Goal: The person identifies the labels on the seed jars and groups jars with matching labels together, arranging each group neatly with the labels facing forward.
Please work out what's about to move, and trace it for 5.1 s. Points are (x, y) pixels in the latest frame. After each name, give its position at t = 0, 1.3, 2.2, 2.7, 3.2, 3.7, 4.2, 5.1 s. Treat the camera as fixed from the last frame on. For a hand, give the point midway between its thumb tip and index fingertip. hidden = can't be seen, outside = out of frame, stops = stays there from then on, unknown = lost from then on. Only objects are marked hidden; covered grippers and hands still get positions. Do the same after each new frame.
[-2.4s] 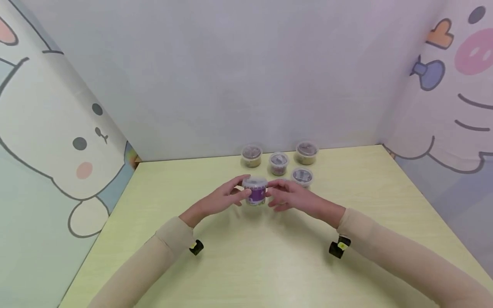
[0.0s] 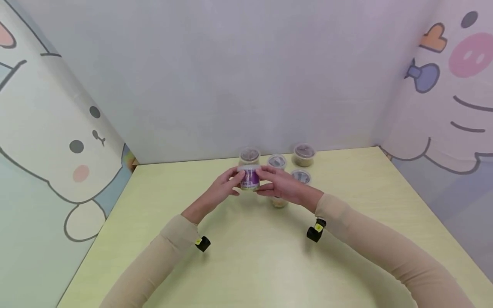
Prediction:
seed jar with purple label: (250, 179) (228, 177) (204, 173) stops
left hand: (244, 171) (219, 169) (194, 168) (190, 168) (190, 168) (199, 159) (235, 156) (246, 158)
right hand: (256, 171) (235, 169) (209, 168) (206, 169) (205, 173) (220, 165) (252, 146) (255, 156)

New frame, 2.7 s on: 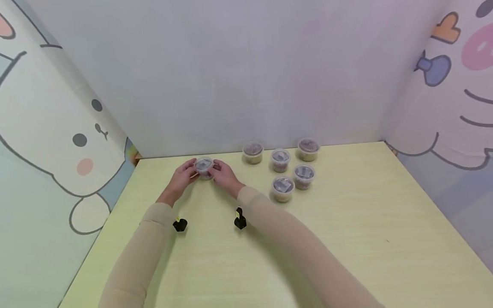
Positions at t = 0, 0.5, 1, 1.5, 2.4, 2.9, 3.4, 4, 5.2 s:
wide seed jar with yellow label: (253, 152) (253, 152) (253, 152) (253, 152) (252, 152) (251, 152) (250, 143) (249, 150) (257, 177)
left hand: (193, 163) (193, 163) (202, 154) (238, 151) (249, 153) (247, 150) (240, 138) (237, 140) (245, 169)
right hand: (209, 164) (208, 168) (223, 160) (255, 141) (258, 151) (259, 148) (255, 133) (256, 140) (266, 170)

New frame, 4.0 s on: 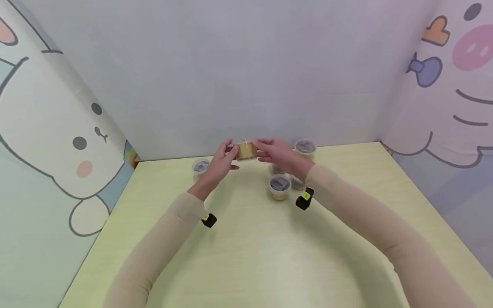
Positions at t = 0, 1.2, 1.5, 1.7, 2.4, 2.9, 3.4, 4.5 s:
wide seed jar with yellow label: (246, 151) (253, 177) (253, 178) (252, 179) (251, 180) (250, 181) (247, 179) (239, 183)
left hand: (234, 141) (242, 169) (244, 173) (244, 175) (243, 179) (243, 179) (238, 175) (230, 178)
right hand: (253, 141) (263, 170) (262, 171) (261, 172) (262, 172) (260, 172) (257, 170) (247, 176)

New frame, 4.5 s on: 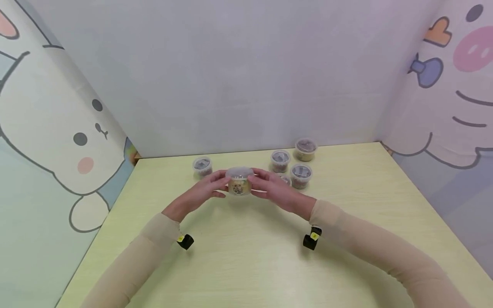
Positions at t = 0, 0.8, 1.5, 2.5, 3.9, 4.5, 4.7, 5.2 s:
wide seed jar with yellow label: (240, 181) (202, 195) (198, 197) stops
left hand: (231, 176) (193, 185) (189, 190) (189, 185) (273, 187) (277, 183) stops
right hand: (248, 174) (206, 191) (202, 192) (211, 188) (288, 184) stops

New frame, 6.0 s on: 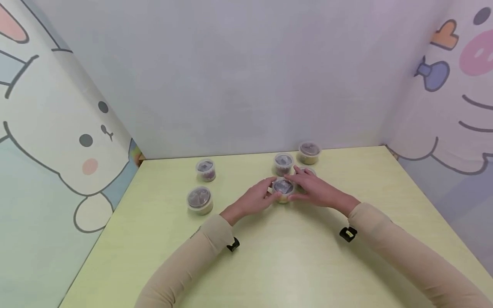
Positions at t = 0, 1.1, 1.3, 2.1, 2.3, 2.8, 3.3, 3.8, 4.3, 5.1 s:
seed jar with orange and green label: (283, 190) (271, 177) (270, 175) (270, 177) (268, 180) (267, 184) (266, 185) (265, 186) (263, 185) (261, 185)
left hand: (280, 187) (263, 169) (262, 167) (265, 178) (264, 183) (261, 185) (261, 186) (261, 185) (259, 181) (257, 180)
right hand: (288, 190) (276, 170) (277, 165) (277, 169) (276, 172) (274, 175) (274, 177) (270, 180) (269, 179) (267, 177)

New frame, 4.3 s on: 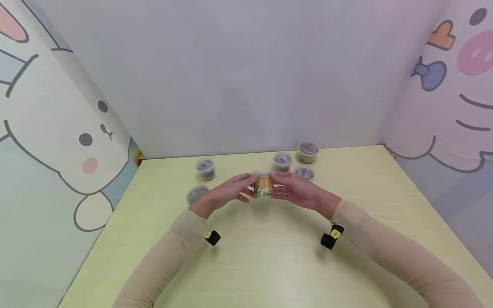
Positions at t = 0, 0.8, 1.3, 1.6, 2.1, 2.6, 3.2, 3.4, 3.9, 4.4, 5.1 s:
seed jar with orange and green label: (263, 184) (261, 184) (259, 184) (259, 184) (259, 184) (258, 184) (257, 186) (257, 187) (249, 186) (241, 183) (227, 189)
left hand: (259, 179) (257, 179) (256, 180) (255, 180) (254, 179) (251, 178) (252, 179) (251, 179) (244, 179) (235, 175) (221, 189)
right hand: (269, 178) (267, 176) (265, 176) (266, 175) (264, 176) (264, 176) (262, 179) (262, 180) (256, 178) (248, 174) (231, 185)

